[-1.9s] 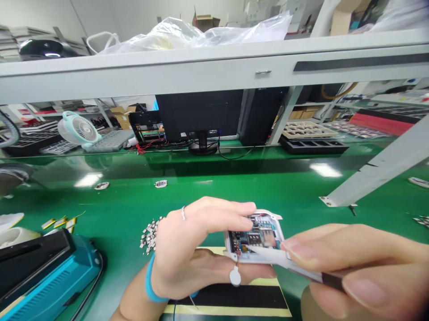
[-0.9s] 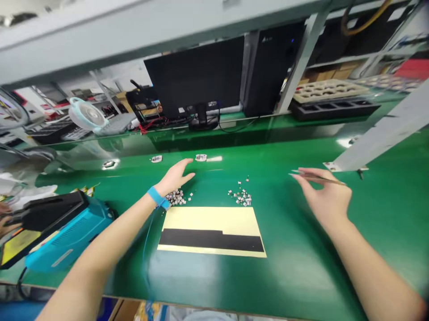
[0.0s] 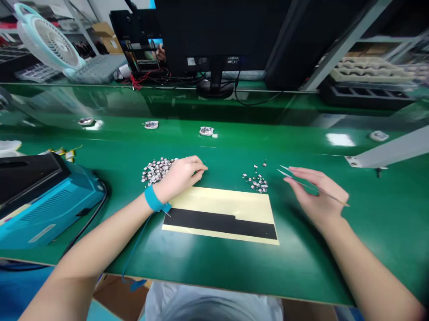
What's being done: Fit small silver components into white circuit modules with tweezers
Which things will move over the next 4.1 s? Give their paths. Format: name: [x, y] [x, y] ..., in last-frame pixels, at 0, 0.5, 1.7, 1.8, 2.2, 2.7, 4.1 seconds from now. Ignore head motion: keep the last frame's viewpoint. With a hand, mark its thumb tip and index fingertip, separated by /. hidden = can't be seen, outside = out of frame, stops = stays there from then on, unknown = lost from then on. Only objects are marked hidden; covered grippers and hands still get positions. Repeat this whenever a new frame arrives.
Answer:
metal tweezers with yellow end: [314, 187] [303, 186] [245, 233] [239, 235] [231, 234] [259, 202] [262, 189]
left hand: [202, 172]/[208, 172] [228, 191]/[233, 193] [236, 196]/[243, 197] [235, 196]/[244, 197] [235, 196]/[244, 197] [235, 191]/[242, 190] [235, 197]/[244, 182]
right hand: [284, 182]/[289, 176] [286, 179]/[283, 175] [244, 221]/[238, 219] [244, 221]/[239, 222] [247, 222]/[239, 224] [245, 206]/[245, 208] [247, 197]/[247, 196]

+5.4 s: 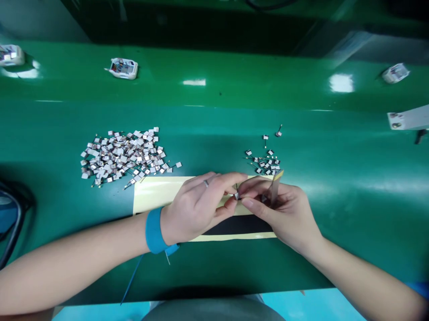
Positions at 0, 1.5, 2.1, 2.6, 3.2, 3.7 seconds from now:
metal tweezers with yellow end: [274, 190] [243, 212] [241, 203] [302, 179] [292, 184] [275, 188]
small silver component: hidden hidden hidden [236, 186] [240, 199] [238, 198]
left hand: [235, 196]/[245, 180] [188, 162]/[200, 160] [187, 160]/[190, 164] [239, 186]/[242, 183] [242, 203]/[243, 199] [236, 197]/[238, 197]
right hand: [243, 200]/[244, 202] [254, 202]/[239, 199] [250, 197]/[241, 197] [253, 198]/[256, 187] [254, 193]/[267, 184] [242, 201]/[244, 204]

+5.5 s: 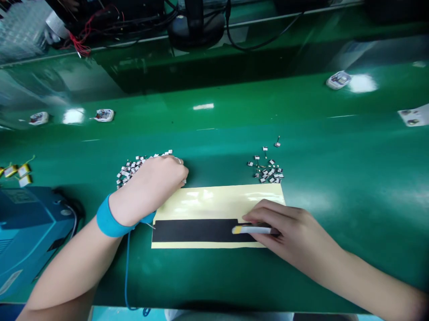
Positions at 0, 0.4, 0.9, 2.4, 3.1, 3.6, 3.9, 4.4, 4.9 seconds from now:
metal tweezers with yellow end: [257, 230] [235, 239] [233, 236] [288, 176] [271, 186] [269, 185] [278, 173] [272, 182] [276, 184]
small silver component: hidden [231, 197] [229, 179] [243, 200] [241, 198] [241, 198] [242, 200] [240, 200] [239, 202]
left hand: [183, 176]/[179, 187] [232, 202]/[232, 201] [230, 182]/[231, 181] [246, 205]/[249, 205] [237, 200]/[243, 195] [238, 201]/[244, 196] [241, 202]/[242, 195] [238, 201]/[238, 193] [238, 206]/[249, 192]
right hand: [255, 224]/[245, 223] [252, 226]/[240, 226] [251, 225]/[241, 227] [249, 194]/[259, 175] [243, 200]/[245, 204] [239, 201]/[246, 206] [247, 198]/[260, 200] [244, 201]/[246, 200] [253, 190]/[251, 199]

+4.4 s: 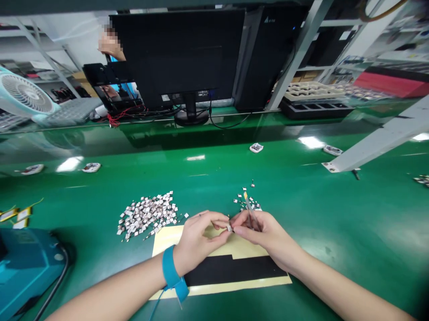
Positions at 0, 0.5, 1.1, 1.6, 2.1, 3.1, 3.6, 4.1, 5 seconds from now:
metal tweezers with yellow end: [249, 211] [253, 212] [257, 230] [258, 228] [258, 220] [263, 239] [258, 233] [263, 213] [254, 217]
small silver component: [229, 228] [230, 234] [233, 240] [232, 239] [228, 235] [231, 245] [233, 242] [239, 223] [236, 225]
left hand: [228, 231]/[227, 222] [229, 237]/[236, 224] [237, 244]/[241, 226] [236, 244]/[242, 228] [232, 237]/[239, 223] [232, 252]/[243, 231] [233, 246]/[239, 218] [235, 227]/[239, 208] [234, 226]/[240, 215]
right hand: [232, 227]/[234, 229] [237, 218]/[238, 227] [248, 228]/[235, 224] [247, 228]/[238, 228] [241, 222]/[238, 226] [252, 235]/[238, 228] [249, 226]/[247, 228] [243, 223]/[244, 228] [238, 226]/[238, 231]

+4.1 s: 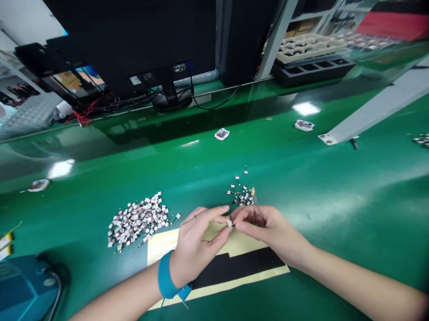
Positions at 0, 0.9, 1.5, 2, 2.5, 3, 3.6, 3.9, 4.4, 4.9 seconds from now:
metal tweezers with yellow end: [255, 209] [247, 211] [248, 200] [249, 206] [237, 274] [246, 254] [237, 265] [237, 250] [250, 213] [247, 216]
small silver component: hidden hidden hidden hidden hidden hidden [227, 220] [225, 217] [229, 225] [230, 230]
left hand: [226, 227]/[228, 208] [227, 224]/[231, 213] [229, 228]/[231, 216] [233, 230]/[237, 219] [179, 215]/[172, 221] [200, 205]/[202, 206] [227, 223]/[234, 218] [223, 220]/[231, 216] [225, 228]/[234, 222] [226, 233]/[238, 224]
right hand: [235, 223]/[236, 228] [231, 223]/[232, 227] [231, 225]/[242, 224] [231, 226]/[237, 225] [243, 290]/[243, 272] [252, 248]/[244, 247] [257, 253]/[247, 254] [245, 253]/[242, 247] [233, 230]/[234, 233] [231, 230]/[236, 236]

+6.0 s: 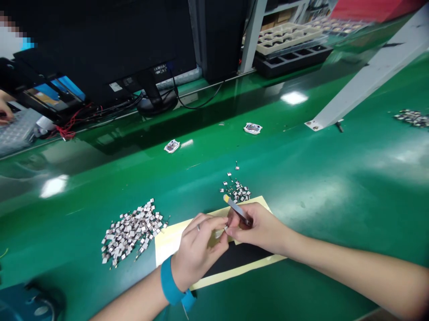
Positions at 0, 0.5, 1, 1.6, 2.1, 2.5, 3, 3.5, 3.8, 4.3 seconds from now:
metal tweezers with yellow end: [238, 210] [240, 204] [241, 209] [248, 198] [259, 176] [264, 179] [256, 180] [262, 185] [286, 147] [314, 169]
white circuit module: [172, 146] [172, 146] [172, 146] [172, 146] [172, 146] [172, 146] [172, 146] [147, 155] [144, 154] [217, 207]
small silver component: [227, 229] [225, 225] [225, 225] [232, 222] hidden hidden hidden hidden hidden hidden
left hand: [223, 232]/[228, 223] [222, 229]/[221, 216] [223, 229]/[221, 216] [226, 235]/[228, 225] [157, 225]/[161, 221] [162, 217]/[169, 223] [178, 213]/[181, 217] [151, 160]/[143, 145] [153, 155]/[146, 141] [217, 218]/[207, 183]
right hand: [228, 232]/[235, 235] [226, 224]/[234, 227] [228, 231]/[228, 228] [233, 222]/[244, 220] [256, 183]/[257, 187] [253, 184]/[255, 189] [259, 174]/[238, 166] [269, 178]/[241, 172] [291, 148]/[276, 149] [295, 176]/[294, 171]

